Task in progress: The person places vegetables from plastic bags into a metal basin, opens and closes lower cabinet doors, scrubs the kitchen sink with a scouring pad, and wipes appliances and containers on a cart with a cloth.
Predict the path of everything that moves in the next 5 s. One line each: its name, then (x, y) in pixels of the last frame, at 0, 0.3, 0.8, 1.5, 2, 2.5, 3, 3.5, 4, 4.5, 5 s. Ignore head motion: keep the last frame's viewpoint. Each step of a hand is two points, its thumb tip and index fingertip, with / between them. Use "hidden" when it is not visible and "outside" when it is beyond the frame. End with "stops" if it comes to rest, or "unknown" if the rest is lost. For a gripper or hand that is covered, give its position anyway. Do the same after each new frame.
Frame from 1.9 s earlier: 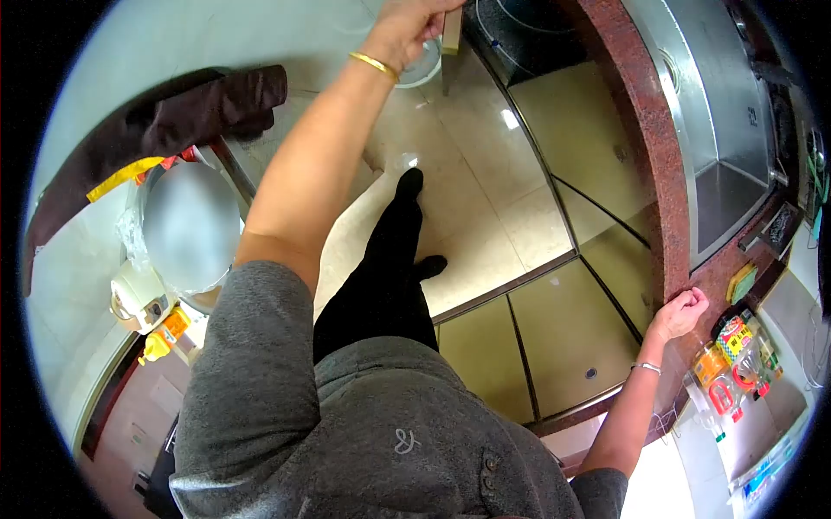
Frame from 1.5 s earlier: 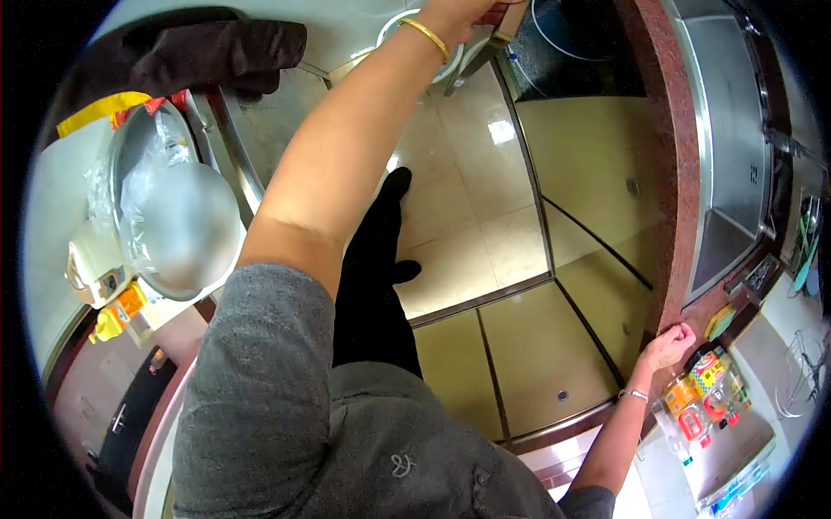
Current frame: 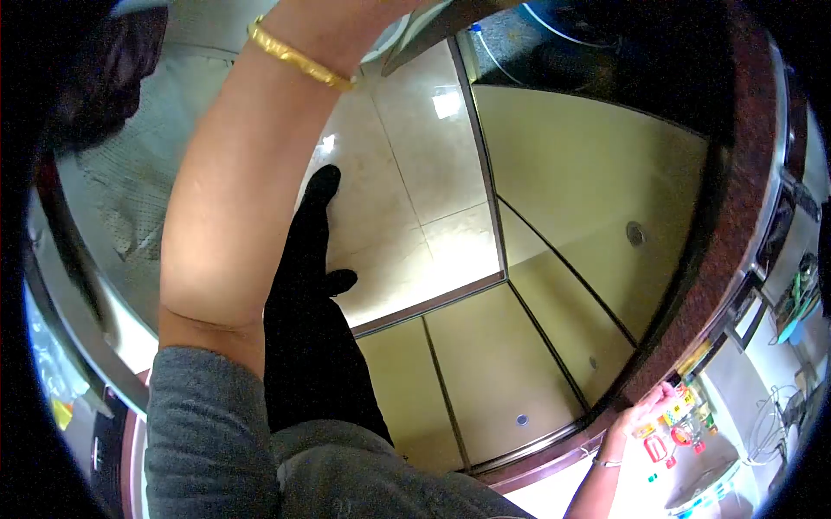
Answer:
olive-yellow cabinet door: (435, 31) (598, 19) (739, 210) hidden hidden hidden hidden hidden hidden hidden (729, 175)
right hand: (662, 390)/(661, 385) (663, 387)/(663, 383) (664, 394)/(667, 390) (669, 402)/(672, 401) (670, 404)/(673, 403) (671, 404)/(672, 403) (669, 399)/(673, 396) (662, 390)/(667, 387) (664, 387)/(667, 384) (671, 394)/(672, 390) (670, 403)/(672, 403)

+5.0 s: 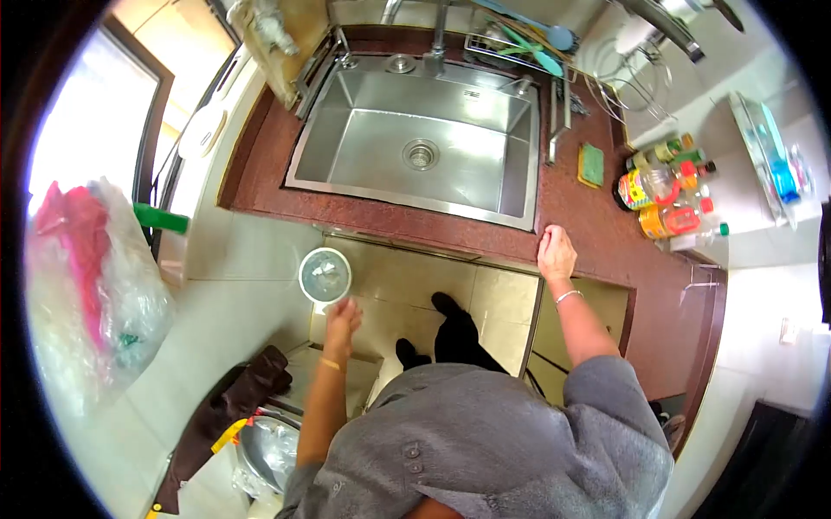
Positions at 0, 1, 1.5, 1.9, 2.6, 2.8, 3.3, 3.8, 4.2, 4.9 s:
silver steel wool scourer: (575, 104) (571, 101) (567, 116) (470, 63) (466, 69) (459, 71) (421, 118) (449, 41) (500, 3) (510, 0)
dark gray scouring pad: (473, 56) (473, 56) (473, 56) (473, 56) (473, 56) (459, 60) (423, 141) (473, 43) (517, 8) (520, 7)
left hand: (350, 302)/(352, 299) (388, 385)/(386, 384) (395, 388)/(393, 386) (395, 394)/(392, 394) (416, 402)/(415, 403) (411, 391)/(410, 391) (411, 402)/(410, 400) (404, 395)/(402, 394) (414, 399)/(412, 399) (424, 401)/(423, 401)
right hand: (548, 235)/(551, 232) (572, 111)/(578, 107) (576, 116)/(575, 119) (497, 77)/(495, 67) (485, 66)/(485, 60) (477, 67)/(474, 62) (445, 124)/(438, 122) (496, 31)/(486, 24) (539, 4)/outside (536, 5)/outside

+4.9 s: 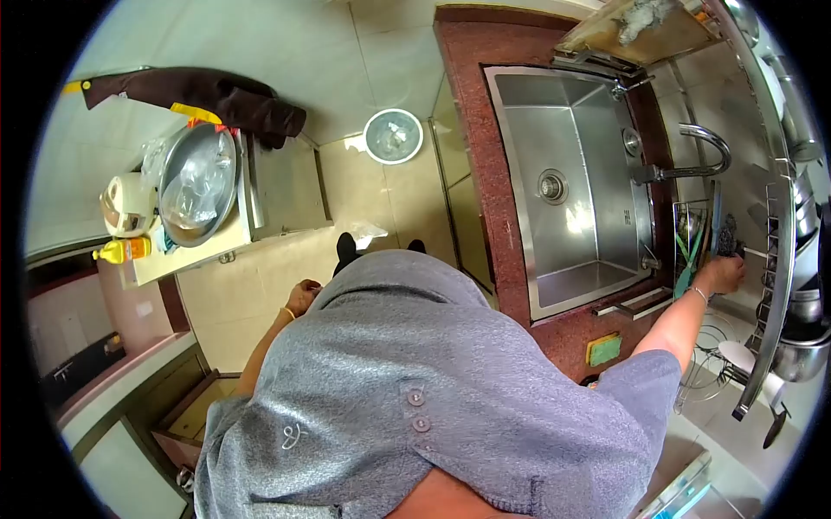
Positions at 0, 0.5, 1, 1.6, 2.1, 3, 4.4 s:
left hand: (321, 288)/(319, 287) (320, 285)/(318, 283) (324, 282)/(322, 283) (319, 314)/(317, 318) (317, 316)/(311, 321) (279, 379)/(281, 382) (263, 410)/(268, 413)
right hand: (730, 259)/(734, 256) (729, 256)/(731, 259) (690, 219)/(700, 218) (471, 170)/(470, 160) (474, 170)/(474, 161) (480, 165)/(491, 165) (181, 279)/(186, 273)

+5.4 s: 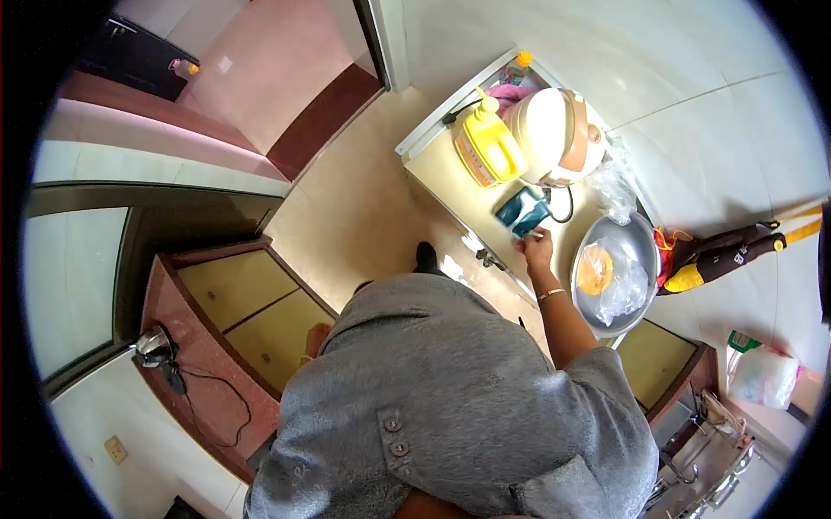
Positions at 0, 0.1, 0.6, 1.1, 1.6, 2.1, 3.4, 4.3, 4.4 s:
pink cloth: (509, 96) (509, 96) (509, 96) (509, 96) (508, 81) (528, 29) (327, 124) (324, 136) (322, 142)
white and tan rice cooker: (556, 136) (556, 136) (556, 136) (556, 136) (556, 136) (556, 136) (552, 135) (611, 152) (605, 150)
left hand: (336, 329)/(333, 331) (335, 316)/(332, 318) (286, 278)/(280, 280) (263, 238)/(263, 242) (300, 247)/(301, 253) (306, 213)/(307, 219) (332, 113)/(346, 109) (330, 127)/(342, 118) (328, 134)/(339, 127)
right hand: (526, 234)/(535, 228) (532, 227)/(542, 225) (532, 77)/(528, 71) (537, 104)/(531, 100) (537, 87)/(541, 85) (568, 41)/(572, 37) (574, 116)/(589, 109) (665, 162)/(671, 162) (655, 151)/(664, 154)

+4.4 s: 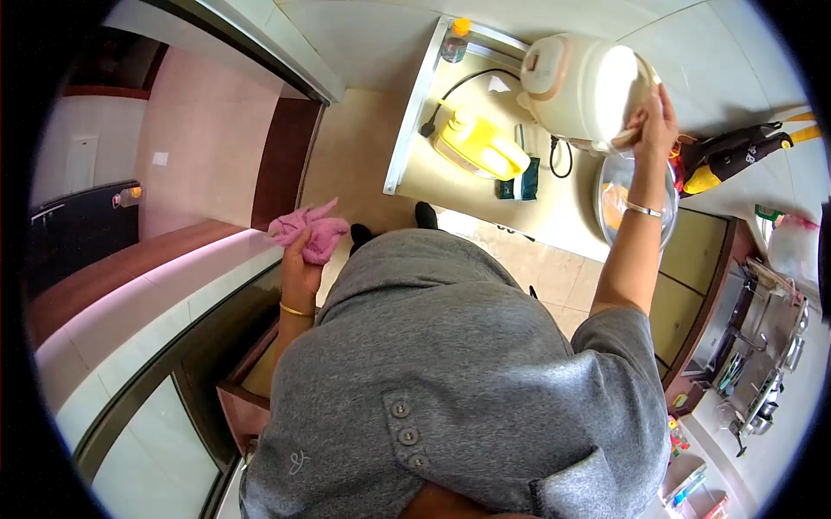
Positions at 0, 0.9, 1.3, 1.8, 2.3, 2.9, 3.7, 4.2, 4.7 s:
pink cloth: (309, 231) (323, 219) (331, 206) (321, 215) (383, 146) (407, 116) (399, 118) (388, 119) (401, 118)
white and tan rice cooker: (587, 92) (510, 82) stops
yellow detergent jug: (480, 144) (480, 144) (480, 144) (462, 129) (436, 127) stops
red-handled scissors: hidden (576, 105) (576, 105) (576, 105) (576, 105) (576, 105) (574, 98) (583, 132) (587, 141)
crumpled clear plastic bag: (611, 114) (611, 114) (611, 114) (611, 114) (611, 114) (617, 113) (646, 127) stops
left hand: (311, 227)/(316, 208) (331, 216)/(346, 206) (339, 204)/(351, 187) (332, 214)/(339, 198) (415, 172)/(402, 144) (437, 172)/(426, 148) (430, 170)/(420, 149) (422, 173)/(408, 152) (433, 175)/(421, 154)
right hand: (648, 91)/(655, 86) (531, 56)/(544, 46) (536, 66)/(559, 50) (479, 156)/(499, 148) (423, 154)/(442, 144) (633, 140)/(652, 130) (577, 109)/(572, 94) (575, 137)/(586, 138) (657, 156)/(686, 162)

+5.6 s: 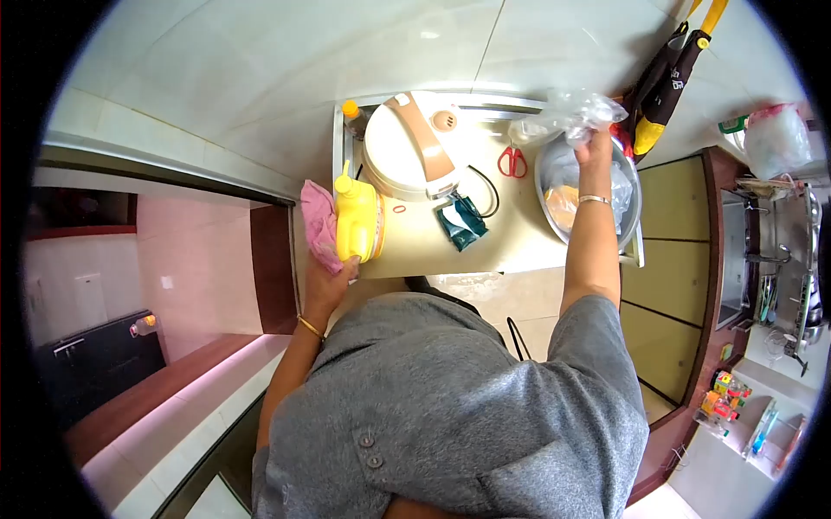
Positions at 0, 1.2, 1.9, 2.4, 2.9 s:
red-handled scissors: (512, 158) (512, 158) (505, 153) (549, 164) (544, 170)
right hand: (594, 111)/(591, 102) (572, 109)/(585, 96) (502, 165)/(516, 159) (550, 171)/(550, 164) (475, 196)/(479, 190)

